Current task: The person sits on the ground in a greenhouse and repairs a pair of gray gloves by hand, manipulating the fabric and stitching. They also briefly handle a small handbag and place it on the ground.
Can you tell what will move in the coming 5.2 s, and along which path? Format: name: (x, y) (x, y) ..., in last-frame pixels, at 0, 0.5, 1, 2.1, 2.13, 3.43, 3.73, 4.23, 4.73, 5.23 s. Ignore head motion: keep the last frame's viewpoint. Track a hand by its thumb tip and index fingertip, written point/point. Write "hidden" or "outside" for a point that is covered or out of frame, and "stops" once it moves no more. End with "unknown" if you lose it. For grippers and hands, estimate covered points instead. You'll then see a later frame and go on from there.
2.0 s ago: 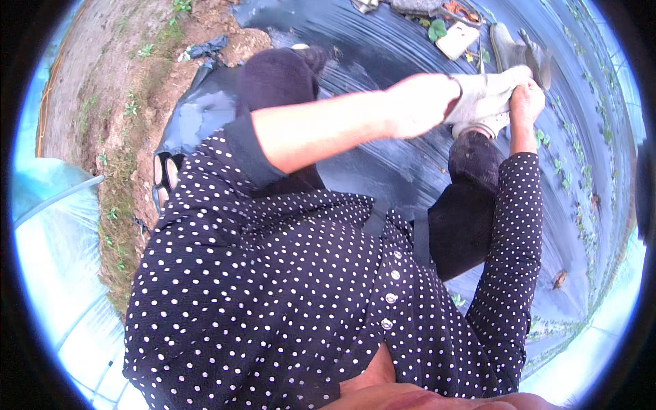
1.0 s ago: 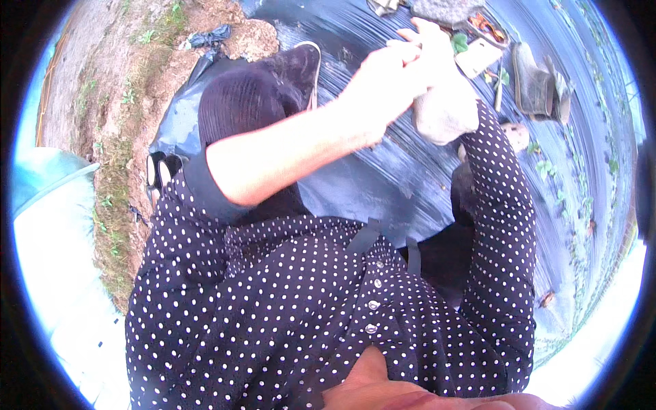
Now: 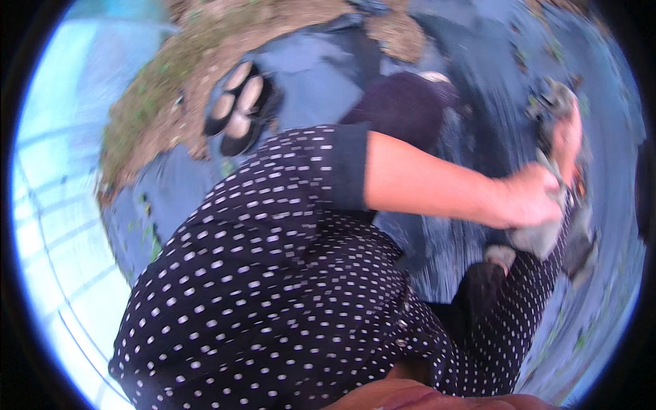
light gray work glove: (540, 225) (540, 158) (506, 233) (517, 189) (521, 194) (491, 216) (434, 199) (230, 154) (296, 136) (326, 160)
gray work glove: (554, 100) (543, 223) (548, 299) (553, 194) (558, 194) hidden hidden hidden hidden hidden
dirty gray work glove: (437, 187) (437, 187) (437, 187) (410, 190) (409, 194) (538, 201) (225, 156) (159, 147) (219, 114) (262, 145)
left hand: (552, 215)/(547, 208) (539, 165)/(543, 153) (537, 222)/(533, 223) (517, 173)/(528, 154) (518, 177)/(530, 158) (500, 187)/(509, 177) (445, 158)/(459, 159) (215, 135)/(220, 117) (273, 135)/(270, 103) (281, 192)/(288, 186)
right hand: (571, 134)/(569, 128) (546, 213)/(546, 199) (537, 232)/(539, 219) (420, 184)/(419, 180) (420, 184)/(419, 180) (573, 223)/(578, 210) (485, 190)/(483, 176) (246, 141)/(233, 136) (296, 103)/(303, 95) (329, 139)/(331, 123)

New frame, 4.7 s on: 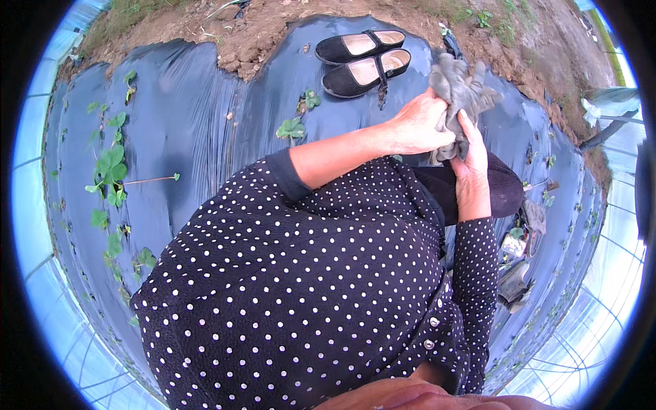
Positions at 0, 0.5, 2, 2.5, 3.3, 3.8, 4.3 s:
light gray work glove: (449, 138) (443, 166) (464, 170) (467, 169) (505, 245) (480, 246) (482, 238)
dirty gray work glove: (460, 90) (454, 139) (464, 156) (477, 155) (520, 231) (483, 227) (484, 215)
left hand: (451, 131)/(454, 101) (358, 170)/(366, 167) (180, 158)/(185, 161) (229, 136)/(233, 137) (481, 121)/(485, 111) (550, 273)/(549, 269) (572, 368)/(554, 379)
right hand: (459, 113)/(452, 104) (461, 154)/(459, 140) (484, 172)/(480, 165) (489, 175)/(484, 166) (518, 243)/(518, 232) (491, 242)/(491, 232) (491, 240)/(487, 233)

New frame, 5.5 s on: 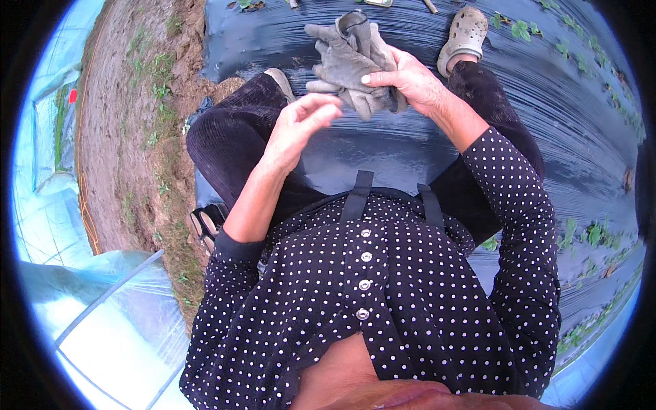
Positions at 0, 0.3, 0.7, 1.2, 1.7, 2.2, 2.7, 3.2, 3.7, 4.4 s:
light gray work glove: (364, 92) (350, 67) (354, 68) (350, 76) (353, 74) (355, 78) (361, 89) (348, 113) (342, 118) (336, 110)
dirty gray work glove: (346, 59) (319, 69) (312, 79) (318, 81) (331, 97) (332, 99) (339, 93) (318, 74) (313, 72) (315, 86)
left hand: (330, 106)/(342, 107) (327, 83)/(332, 68) (323, 93)/(316, 66) (330, 90)/(323, 68) (335, 94)/(327, 77) (332, 89)/(327, 79) (337, 92)/(335, 71) (318, 78)/(324, 66) (316, 77)/(322, 67) (301, 80)/(310, 62)
right hand: (365, 82)/(357, 56) (349, 98)/(342, 64) (360, 84)/(355, 67) (363, 85)/(358, 68) (370, 82)/(361, 66) (367, 74)/(357, 71) (368, 88)/(360, 79) (362, 60)/(363, 58) (347, 101)/(345, 64) (363, 99)/(353, 93)

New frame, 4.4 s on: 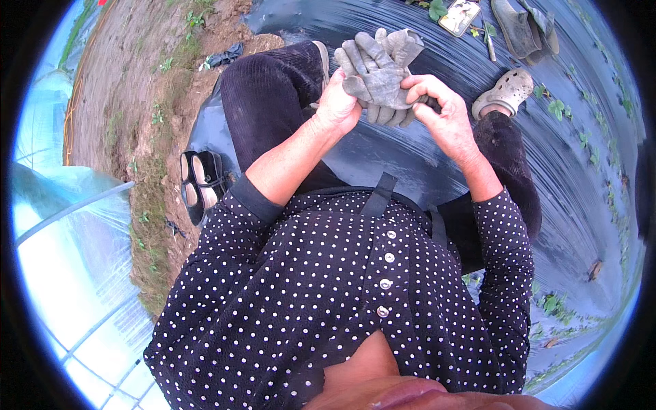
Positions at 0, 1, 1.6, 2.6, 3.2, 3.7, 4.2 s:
light gray work glove: (387, 108) (398, 115) (394, 117) (398, 132) (395, 115) (394, 117) (387, 130)
dirty gray work glove: (377, 77) (398, 89) (398, 92) (402, 99) (398, 92) stops
left hand: (369, 66)/(378, 52) (393, 98)/(402, 77) (399, 93)/(405, 74) (392, 87)/(406, 80) (399, 94)/(407, 83) (401, 96)/(406, 82) (396, 90)/(398, 85)
right hand: (418, 109)/(412, 100) (400, 111)/(410, 80) (402, 106)/(411, 83) (402, 102)/(421, 95) (404, 103)/(418, 89) (409, 95)/(410, 79) (409, 89)/(408, 83)

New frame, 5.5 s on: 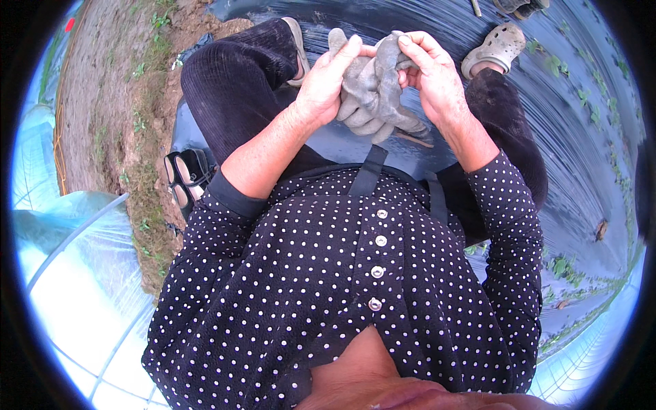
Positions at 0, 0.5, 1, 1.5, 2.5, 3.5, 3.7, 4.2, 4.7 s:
light gray work glove: (364, 115) (375, 110) (357, 114) (353, 112) (332, 108) (359, 119) (359, 119) (360, 123) (363, 116)
dirty gray work glove: (379, 77) (388, 67) (376, 70) (373, 68) (352, 77) (383, 74) stops
left hand: (354, 41)/(380, 53) (390, 79)/(385, 54) (372, 80)/(371, 56) (369, 81)/(371, 60) (348, 77)/(348, 56) (371, 88)/(377, 69) (377, 86)/(385, 65) (382, 87)/(386, 68) (381, 80)/(377, 70)
right hand: (403, 40)/(397, 44) (407, 36)/(404, 31) (400, 48)/(398, 38) (408, 54)/(403, 45) (373, 49)/(366, 41) (409, 68)/(407, 59) (413, 63)/(404, 54) (415, 66)/(404, 63) (412, 64)/(401, 58)

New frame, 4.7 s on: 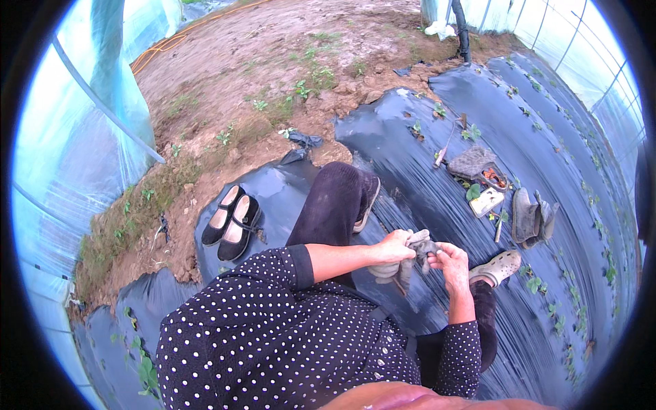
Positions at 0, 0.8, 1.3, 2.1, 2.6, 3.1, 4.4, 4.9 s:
light gray work glove: (385, 271) (384, 275) (387, 272) (402, 272) (406, 268) (405, 264) (394, 261) (392, 256)
dirty gray work glove: (417, 251) (417, 256) (419, 251) (439, 249) (438, 240) (440, 238) (420, 244) (419, 239)
left hand: (413, 254)/(413, 246) (413, 261)/(414, 252) (415, 258)/(414, 249) (428, 253)/(435, 242) (433, 244)/(433, 238) (428, 242)/(431, 234) (412, 245)/(425, 235) (411, 236)/(423, 227)
right hand: (438, 252)/(432, 245) (440, 255)/(432, 251) (439, 250)/(438, 247) (450, 251)/(447, 246) (447, 241)/(447, 236) (454, 242)/(455, 239) (432, 240)/(434, 239) (434, 241)/(432, 234)

